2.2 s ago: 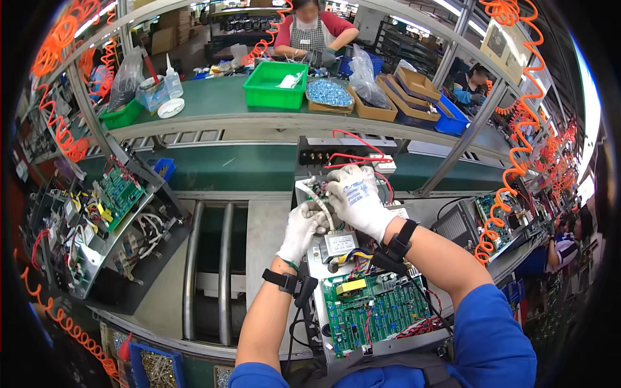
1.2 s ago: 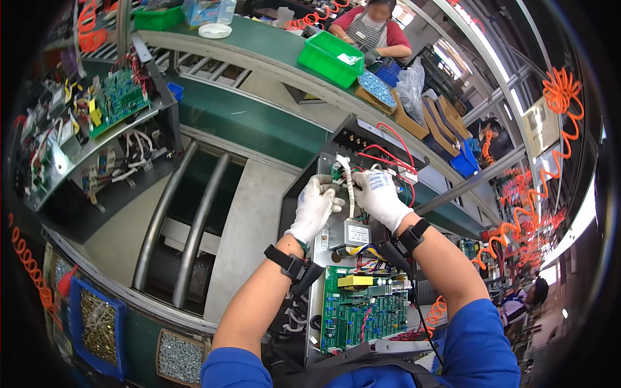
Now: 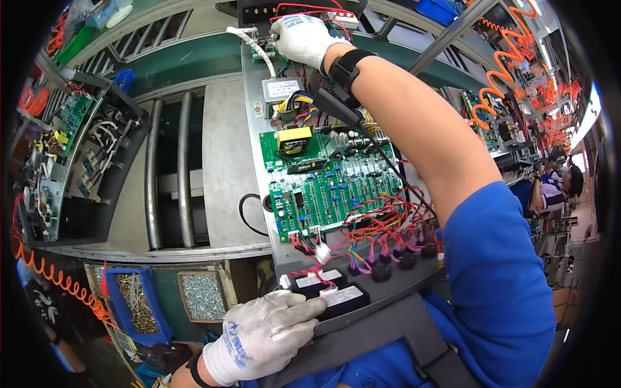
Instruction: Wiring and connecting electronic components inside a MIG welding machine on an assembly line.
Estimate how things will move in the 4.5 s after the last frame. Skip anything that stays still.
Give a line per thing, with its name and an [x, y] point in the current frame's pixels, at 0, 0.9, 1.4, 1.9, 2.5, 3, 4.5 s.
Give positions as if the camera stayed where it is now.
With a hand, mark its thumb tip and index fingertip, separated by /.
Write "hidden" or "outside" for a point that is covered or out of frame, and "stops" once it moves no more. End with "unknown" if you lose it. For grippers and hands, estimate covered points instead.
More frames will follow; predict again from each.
gray welder front control panel: [361, 279] [352, 272] [365, 268] [365, 265] [367, 267] [365, 259] [356, 255]
left hand: [292, 344]/[301, 330] [292, 331]/[299, 320] [299, 299]/[308, 274] [298, 296]/[307, 267] [303, 299]/[304, 278] [303, 296]/[301, 280] [301, 284]/[305, 258]
right hand: [283, 42]/[279, 39] [276, 37]/[278, 38] [275, 50]/[274, 50] [264, 53]/[266, 54] [280, 52]/[277, 50] [280, 42]/[282, 39] [280, 57]/[281, 54]

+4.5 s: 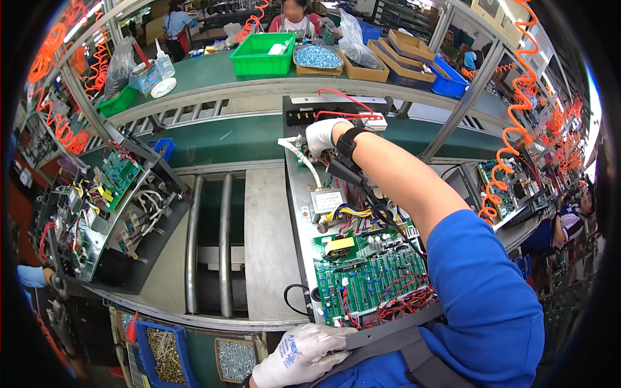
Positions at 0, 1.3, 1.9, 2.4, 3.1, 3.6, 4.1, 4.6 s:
gray welder front control panel: [388, 332] [395, 350] [399, 345] [396, 351] [392, 352] stops
multicolored wire bundle with wide white connector: [358, 320] [358, 320] [358, 320] [358, 320] [368, 313] [383, 279] [357, 290] [363, 293]
left hand: [345, 355]/[349, 336] outside/[342, 384] outside outside outside/[350, 384] outside/[345, 379] [368, 313]/[366, 312] [324, 339]/[323, 329]
right hand: [320, 157]/[320, 153] [474, 338]/[458, 311] [474, 314]/[463, 303] [463, 332]/[448, 323] [402, 332]/[396, 321] [410, 312]/[397, 315] [382, 322]/[377, 311] [370, 306]/[374, 298]

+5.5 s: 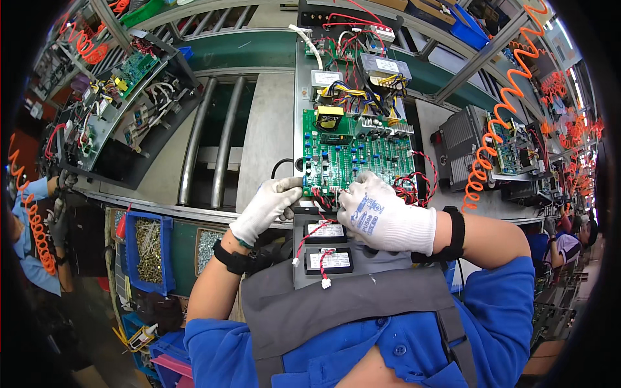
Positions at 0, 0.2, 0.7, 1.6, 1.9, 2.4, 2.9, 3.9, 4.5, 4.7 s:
twisted red-black wire with white plug: [306, 238] [306, 238] [306, 238] [306, 238] [306, 238] [320, 230] [325, 212] [341, 200] stops
left hand: [303, 192]/[305, 186] [301, 194]/[302, 180] [325, 205]/[343, 175] [311, 205]/[314, 195] [309, 206]/[314, 196] [309, 244]/[319, 230] [320, 220]/[307, 223] [339, 207]/[331, 204] [337, 207]/[331, 204] [324, 209]/[325, 204]
right hand: [356, 229]/[358, 219] [355, 225]/[352, 218] [345, 217]/[341, 219] [336, 190]/[341, 186] [334, 193]/[341, 188] [368, 159]/[357, 157] [369, 197]/[369, 195] [360, 187]/[352, 177] [357, 180]/[355, 175] [355, 181]/[351, 175]

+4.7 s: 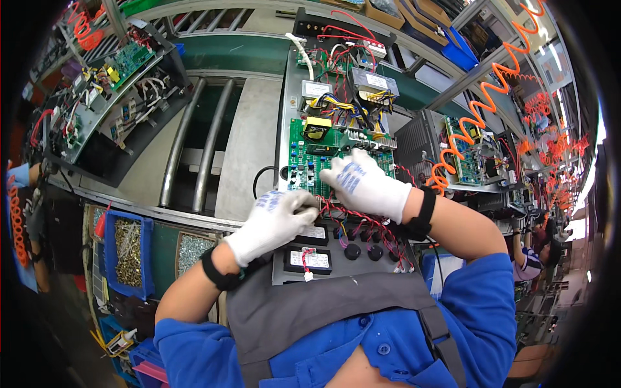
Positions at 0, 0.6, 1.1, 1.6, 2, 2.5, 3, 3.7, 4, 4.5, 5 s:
twisted red-black wire with white plug: [323, 204] [325, 217] [326, 219] [327, 219] [324, 219] [316, 216] stops
twisted red-black wire with white plug: [306, 263] [306, 263] [306, 263] [306, 263] [306, 263] [327, 269] [319, 216] stops
left hand: [310, 212]/[310, 209] [275, 263]/[300, 242] [275, 265]/[300, 245] [275, 266]/[300, 244] [275, 267]/[299, 245] [310, 271]/[320, 256] [315, 223]/[300, 234] [273, 253]/[296, 230] [276, 259]/[297, 236] [272, 250]/[296, 227] [278, 251]/[296, 227]
right hand: [338, 189]/[335, 183] [343, 204]/[342, 197] [342, 206]/[345, 201] [344, 207]/[348, 204] [342, 206]/[345, 202] [344, 202]/[335, 202] [332, 215]/[320, 208] [335, 197]/[335, 192] [340, 203]/[332, 198] [338, 202]/[331, 199] [334, 202]/[329, 197]

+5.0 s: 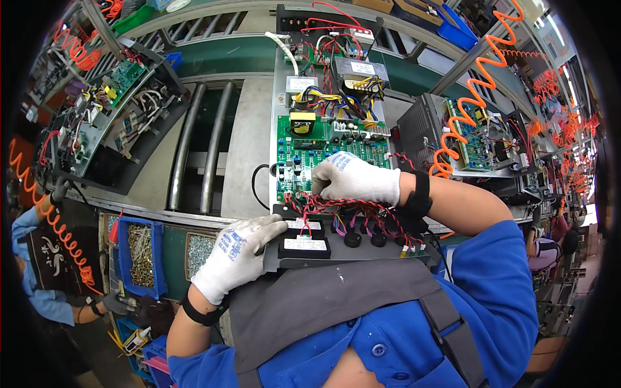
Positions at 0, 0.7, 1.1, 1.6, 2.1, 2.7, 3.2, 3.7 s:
gray welder front control panel: [343, 242] [354, 245] [362, 236] [359, 245] [348, 241] [352, 243] [348, 230] [340, 225]
left hand: [268, 249]/[285, 225] [261, 254]/[276, 229] [263, 250]/[273, 228] [276, 262]/[275, 243] [277, 254]/[286, 233] [304, 267]/[297, 249] [292, 255]/[296, 229] [229, 145]/[241, 122]
right hand: [326, 197]/[320, 192] [458, 182]/[450, 165] [406, 248]/[402, 228] [413, 236]/[405, 226] [407, 240]/[404, 227] [270, 210]/[272, 200] [221, 171]/[242, 162] [428, 251]/[428, 233]

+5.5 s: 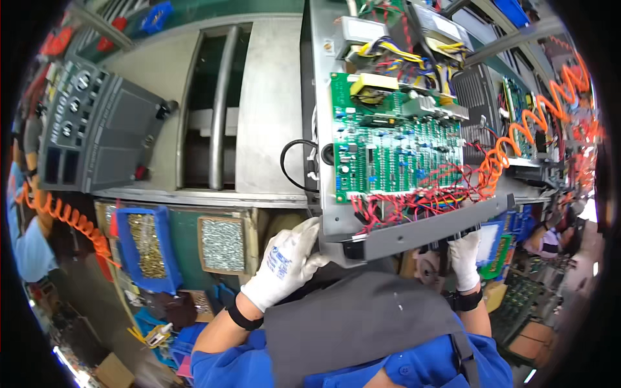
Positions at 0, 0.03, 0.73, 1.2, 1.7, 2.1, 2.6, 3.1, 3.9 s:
gray welder front control panel: [412, 238] [412, 238] [418, 260] [421, 254] [407, 225] [410, 204] stops
pneumatic screwdriver with long bit: hidden hidden hidden hidden hidden hidden hidden [441, 210] [574, 225]
orange coiled air hose: [529, 126] [529, 126] [529, 126] [529, 126] [529, 126] [529, 126] [529, 126] [537, 103] [565, 86]
left hand: [324, 258]/[319, 224] [324, 257]/[319, 223] [319, 256]/[320, 239] [317, 242]/[319, 238] [230, 247]/[224, 231] [220, 221]/[216, 214] [211, 229]/[205, 221] [269, 271]/[260, 257] [233, 297]/[249, 269]
right hand: [445, 228]/[456, 210] [448, 228]/[460, 208] [456, 243]/[467, 226] [457, 242]/[467, 226] [443, 229]/[451, 211] [479, 250]/[481, 237] [415, 243]/[414, 242] [434, 214]/[438, 208] unknown

